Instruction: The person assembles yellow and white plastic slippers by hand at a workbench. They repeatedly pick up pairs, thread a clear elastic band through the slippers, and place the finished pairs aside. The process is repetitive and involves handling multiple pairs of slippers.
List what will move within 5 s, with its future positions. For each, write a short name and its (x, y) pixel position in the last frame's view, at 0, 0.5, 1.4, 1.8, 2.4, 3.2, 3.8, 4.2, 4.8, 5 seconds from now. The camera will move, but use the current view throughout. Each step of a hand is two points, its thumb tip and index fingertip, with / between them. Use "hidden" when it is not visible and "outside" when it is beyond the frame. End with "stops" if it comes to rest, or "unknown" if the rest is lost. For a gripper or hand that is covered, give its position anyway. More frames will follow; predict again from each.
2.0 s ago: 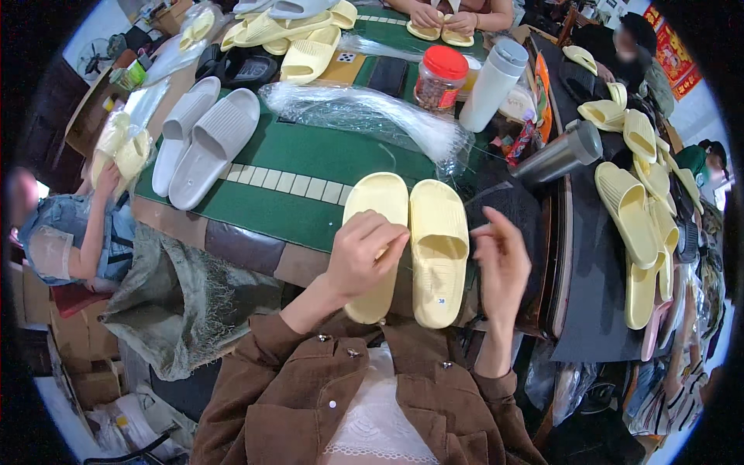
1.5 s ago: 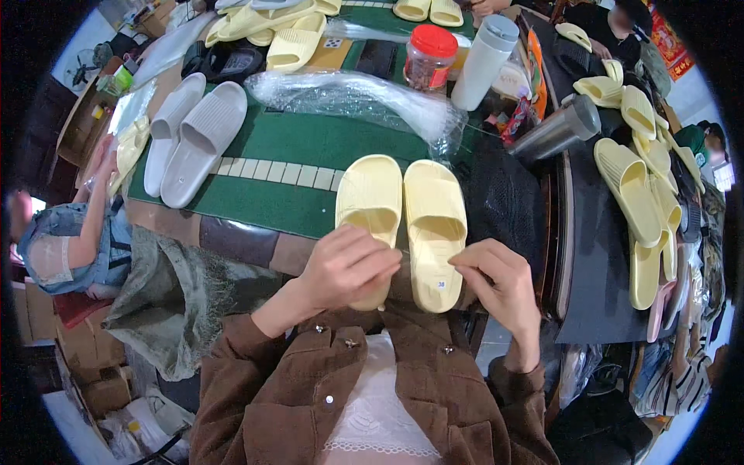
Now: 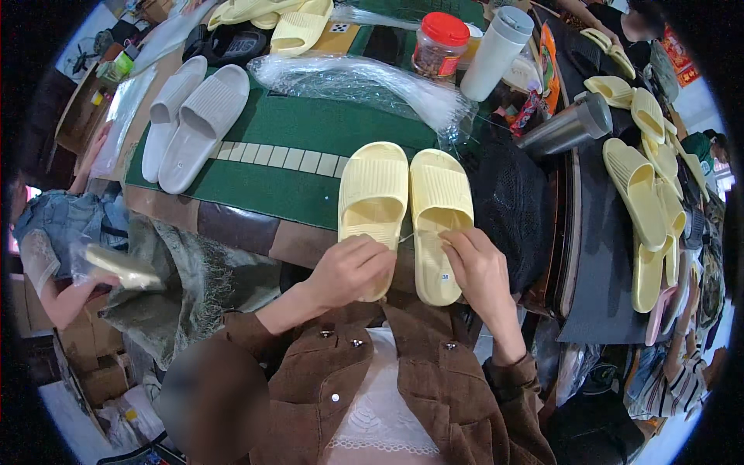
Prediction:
clear elastic band: (409, 236) (410, 239) (418, 226) (410, 157) (385, 148) (421, 135) (420, 141) stops
left hand: (386, 270)/(390, 257) (401, 278)/(423, 233) (413, 262)/(427, 224) (415, 264)/(429, 226) (416, 264)/(430, 227) (419, 139)/(414, 134) stops
right hand: (449, 249)/(450, 237) (428, 229)/(430, 223) (451, 223)/(447, 210) (416, 147)/(413, 144) (378, 144)/(385, 141) (430, 131)/(423, 125) (429, 135)/(422, 122) (427, 134)/(419, 122) (427, 134)/(418, 123) (420, 139)/(410, 128)

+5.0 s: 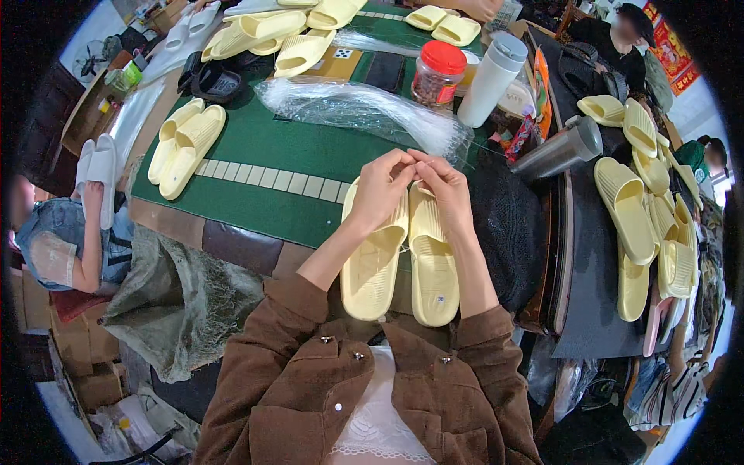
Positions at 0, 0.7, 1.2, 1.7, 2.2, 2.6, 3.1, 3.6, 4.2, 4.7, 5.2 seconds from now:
yellow slipper: (372, 246) (372, 246) (372, 246) (372, 246) (372, 246) (372, 246) (372, 246) (371, 238) (295, 205) (184, 157) (177, 162)
yellow slipper: (434, 251) (434, 251) (434, 251) (434, 251) (434, 251) (434, 251) (434, 251) (437, 248) (350, 221) (214, 166) (201, 173)
yellow slipper: (624, 209) (624, 209) (624, 209) (619, 200) (659, 215) (620, 303) (591, 301) (568, 307) (581, 281) (574, 283) (529, 275)
yellow slipper: hidden hidden hidden hidden hidden (583, 233) (583, 233) (590, 245) (608, 247) (605, 249) (576, 247)
clear elastic band: (415, 166) (435, 159) (399, 254) (399, 254) (399, 254) (399, 254) (399, 254) hidden hidden hidden hidden
left hand: (414, 167)/(413, 166) (408, 166)/(411, 163) (403, 166)/(409, 162) (404, 170)/(409, 169) (409, 172)/(414, 170) (409, 170)/(412, 169) (406, 171)/(410, 170) (403, 258)/(410, 242) (325, 220)/(324, 209) (197, 163)/(193, 158) (237, 170)/(228, 146)
right hand: (418, 166)/(409, 156) (491, 158)/(472, 144) (652, 258)/(639, 243) (632, 197)/(642, 185) (680, 225)/(679, 214) (649, 294)/(647, 281) (611, 273)/(607, 269) (602, 284)/(595, 272) (606, 285)/(610, 271) (605, 287)/(612, 250) (582, 259)/(581, 237)

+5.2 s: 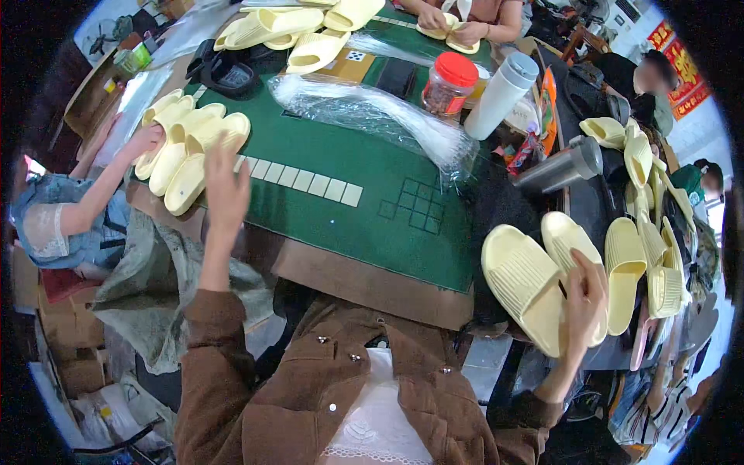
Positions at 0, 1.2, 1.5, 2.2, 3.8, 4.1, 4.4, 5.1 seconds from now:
yellow slipper: (525, 286) (345, 219) (356, 231) (363, 230) (375, 229) stops
yellow slipper: (572, 262) (429, 221) (412, 238) (427, 237) stops
clear elastic band: hidden hidden hidden hidden (464, 194) (458, 238) (445, 254) (458, 284)
left hand: (243, 162)/(237, 136) (341, 213)/(325, 166) (343, 224)/(342, 177) (347, 214)/(350, 173) (416, 211)/(426, 188) (417, 250)/(421, 232) (415, 269)/(425, 255) (404, 282)/(414, 273)
right hand: (577, 273)/(577, 252) (403, 250)/(433, 202) (397, 261)/(407, 218) (641, 216)/(646, 167) (478, 190)/(463, 170) (494, 225)/(474, 202) (493, 248)/(482, 214) (522, 270)/(513, 262)

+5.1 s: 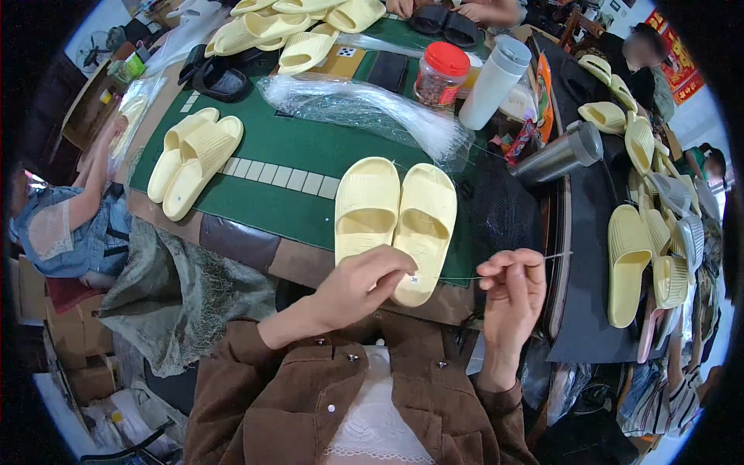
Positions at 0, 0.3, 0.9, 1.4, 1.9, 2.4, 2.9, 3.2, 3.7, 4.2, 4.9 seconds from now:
clear elastic band: (453, 279) (444, 283) (412, 323) (390, 322) (394, 273) (397, 259) (396, 252) (396, 243) (415, 189) (411, 168) (402, 169)
left hand: (400, 278)/(409, 268) (380, 294)/(391, 284) (364, 336)/(377, 326) (353, 338)/(368, 328) (352, 298)/(363, 283) (375, 277)/(403, 260) (389, 284)/(407, 259) (394, 273)/(398, 252) (399, 263)/(408, 240) (399, 262)/(409, 239) (404, 271)/(414, 249)
right hand: (520, 263)/(510, 255) (497, 264)/(492, 249) (445, 268)/(439, 265) (430, 265)/(427, 255) (423, 257)/(430, 229) (400, 221)/(407, 223) (404, 219)/(407, 223) (401, 243)/(410, 220) (448, 172)/(447, 166) (422, 157)/(420, 153) (405, 164)/(411, 165)

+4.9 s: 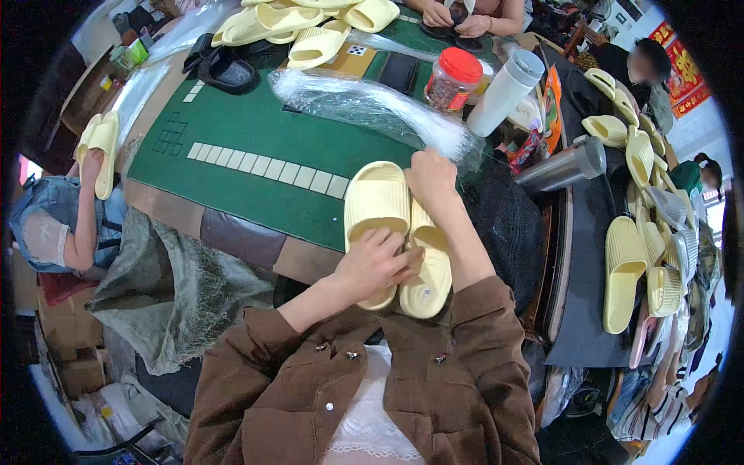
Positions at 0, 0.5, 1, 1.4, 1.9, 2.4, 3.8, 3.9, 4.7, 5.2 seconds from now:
yellow slipper: (375, 230) (376, 238) (376, 238) (376, 238) (376, 238) (376, 238) (376, 238) (376, 238) (376, 238) (388, 242)
yellow slipper: (427, 250) (427, 250) (427, 250) (427, 250) (427, 250) (427, 250) (427, 250) (427, 250) (427, 250) (456, 247)
clear elastic band: (408, 171) (415, 177) (428, 170) (425, 171) (413, 166) (418, 170) (426, 170) (426, 170) (478, 197) hidden
left hand: (408, 273)/(420, 251) (403, 206)/(411, 186) (428, 177)/(431, 162) (414, 166)/(414, 163) (409, 158)/(416, 152) (412, 164)/(418, 158) (414, 176)/(412, 171) (414, 176)/(412, 171) (409, 175)/(411, 171) (413, 189)/(423, 182)
right hand: (412, 166)/(417, 168) (424, 166)/(428, 163) (433, 167)/(431, 169) (436, 169)/(431, 158) (429, 173)/(452, 148) (420, 173)/(419, 170) (444, 169)/(440, 167) (448, 168)/(444, 167) (599, 249)/(587, 241) (634, 299)/(641, 298)

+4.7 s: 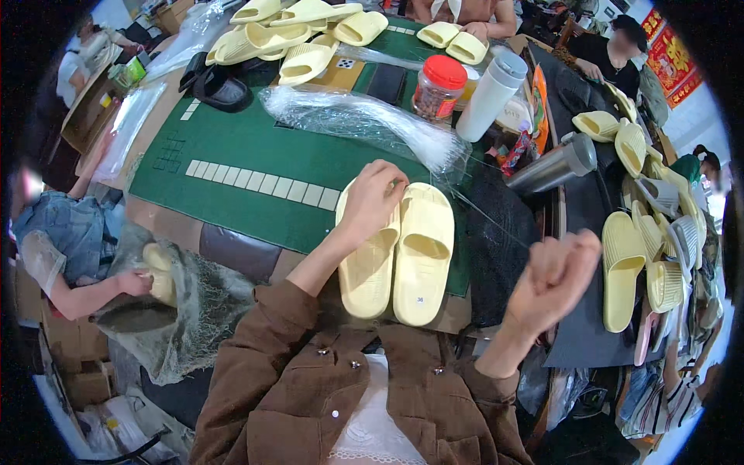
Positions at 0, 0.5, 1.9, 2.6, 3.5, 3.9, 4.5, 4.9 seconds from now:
yellow slipper: (366, 250) (374, 251) (195, 181) (168, 187) stops
yellow slipper: (423, 252) (430, 253) (231, 180) (201, 179) stops
yellow slipper: (622, 270) (622, 270) (579, 307) (590, 296) (368, 238) (358, 243) (345, 247) (346, 247)
yellow slipper: hidden (649, 235) (620, 261) (618, 252) (419, 203) (411, 229) (408, 249) (408, 249)
left hand: (398, 184)/(401, 180) (401, 198)/(411, 191) (207, 177)/(215, 146) (244, 184)/(246, 163) (301, 187)/(309, 166) (331, 209)/(329, 181) (360, 225)/(356, 191) (386, 234)/(386, 198)
right hand: (589, 246)/(576, 238) (634, 295)/(642, 293) (607, 302)/(630, 277) (614, 285)/(621, 259) (414, 236)/(418, 206) (445, 226)/(456, 199) (449, 256)/(444, 234) (581, 197)/(581, 180)

